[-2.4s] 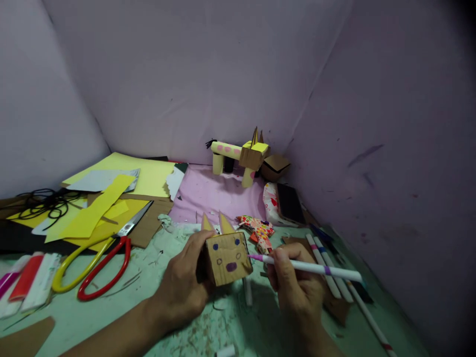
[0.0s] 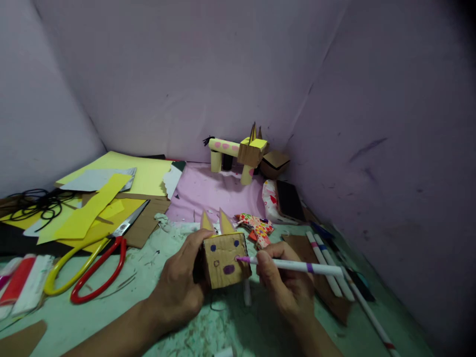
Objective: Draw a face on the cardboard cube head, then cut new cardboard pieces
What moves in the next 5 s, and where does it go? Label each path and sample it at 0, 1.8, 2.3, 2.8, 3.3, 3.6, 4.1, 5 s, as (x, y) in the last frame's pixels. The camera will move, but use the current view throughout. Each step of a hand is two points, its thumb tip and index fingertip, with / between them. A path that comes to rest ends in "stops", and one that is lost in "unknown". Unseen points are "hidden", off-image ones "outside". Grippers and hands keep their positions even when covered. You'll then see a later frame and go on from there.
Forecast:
cardboard cube head with ears: (226, 260) hidden hidden (270, 272) (229, 261) stops
white marker with pink-purple tip: (290, 265) hidden hidden (327, 242) (306, 254) (292, 262) (287, 261) (287, 261)

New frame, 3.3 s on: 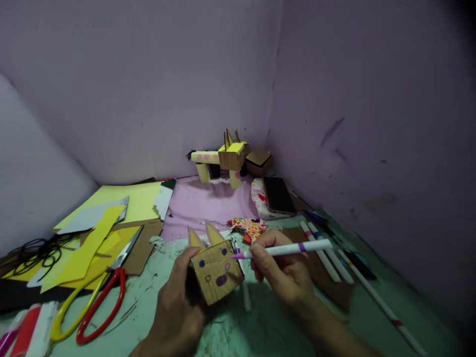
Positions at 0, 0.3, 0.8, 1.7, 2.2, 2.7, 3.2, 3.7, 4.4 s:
white marker with pink-purple tip: (283, 250) (272, 260) (270, 259) (268, 260) (269, 262) (270, 262) (272, 260) (276, 261) (278, 262)
right hand: (250, 245)/(251, 260) (245, 258)/(247, 275) (241, 260)/(242, 273) (241, 258)/(243, 274) (243, 259)/(245, 276) (243, 257)/(245, 274) (247, 255)/(247, 272) (251, 256)/(251, 273) (251, 256)/(249, 272)

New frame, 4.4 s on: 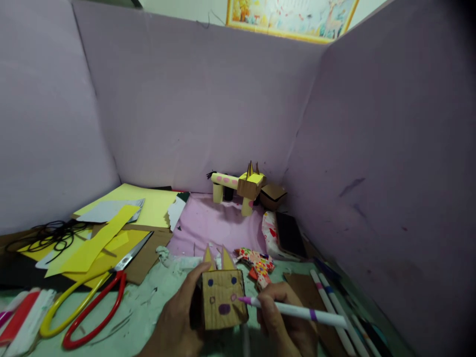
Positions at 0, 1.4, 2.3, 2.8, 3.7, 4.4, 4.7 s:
left hand: (218, 319)/(209, 267) (214, 323)/(211, 270) (213, 324)/(210, 270) (212, 325)/(210, 270) (210, 325)/(211, 269) (211, 323)/(210, 268) (210, 326)/(209, 269)

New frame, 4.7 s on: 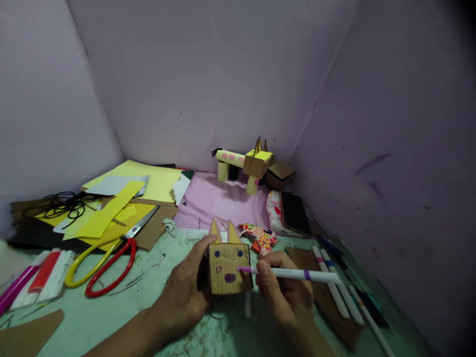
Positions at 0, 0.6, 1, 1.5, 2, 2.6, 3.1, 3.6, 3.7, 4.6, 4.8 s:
white marker with pink-purple tip: (290, 274) (289, 274) (290, 276) (291, 276) (292, 278) (292, 278) (292, 279) (293, 278) (294, 281) (274, 282) (285, 295)
right hand: (260, 262)/(257, 277) (261, 262)/(257, 278) (261, 263)/(256, 278) (263, 263)/(258, 280) (262, 263)/(259, 279) (264, 263)/(259, 279) (264, 264)/(261, 283) (263, 265)/(260, 283) (262, 266)/(259, 283) (248, 271)/(241, 287) (251, 276)/(243, 290)

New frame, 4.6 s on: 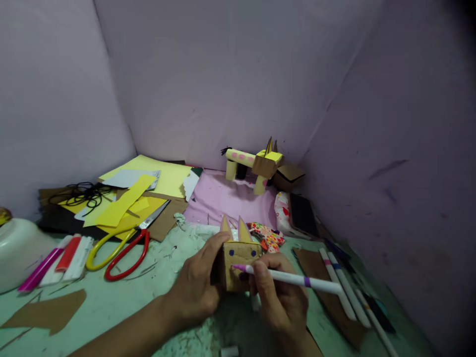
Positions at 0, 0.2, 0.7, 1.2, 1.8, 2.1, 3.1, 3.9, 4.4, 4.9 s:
white marker with pink-purple tip: (286, 278) (298, 290) (290, 287) (288, 284) (287, 285) (287, 285) (288, 285) (285, 287) (287, 285) (292, 284)
right hand: (261, 265)/(254, 280) (264, 271)/(255, 283) (258, 270)/(252, 283) (255, 271)/(251, 283) (253, 272)/(250, 286) (253, 271)/(249, 286) (255, 271)/(252, 283) (251, 271)/(248, 285) (254, 270)/(250, 284) (261, 268)/(255, 280)

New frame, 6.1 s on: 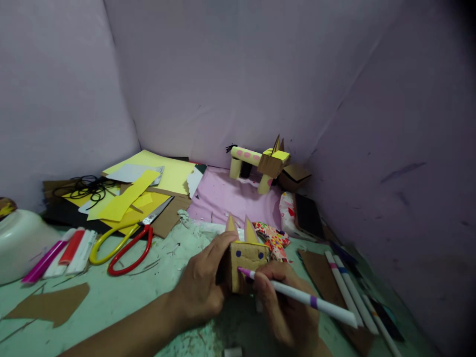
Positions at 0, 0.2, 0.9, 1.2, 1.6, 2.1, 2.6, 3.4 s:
white marker with pink-purple tip: (295, 294) (298, 296) (297, 293) (297, 292) (294, 293) (295, 292) (309, 298) (299, 299)
right hand: (258, 273)/(254, 285) (256, 274)/(255, 289) (259, 274)/(257, 286) (260, 276)/(257, 286) (256, 275)/(254, 288) (255, 273)/(253, 287) (271, 276)/(263, 284) (262, 276)/(257, 285)

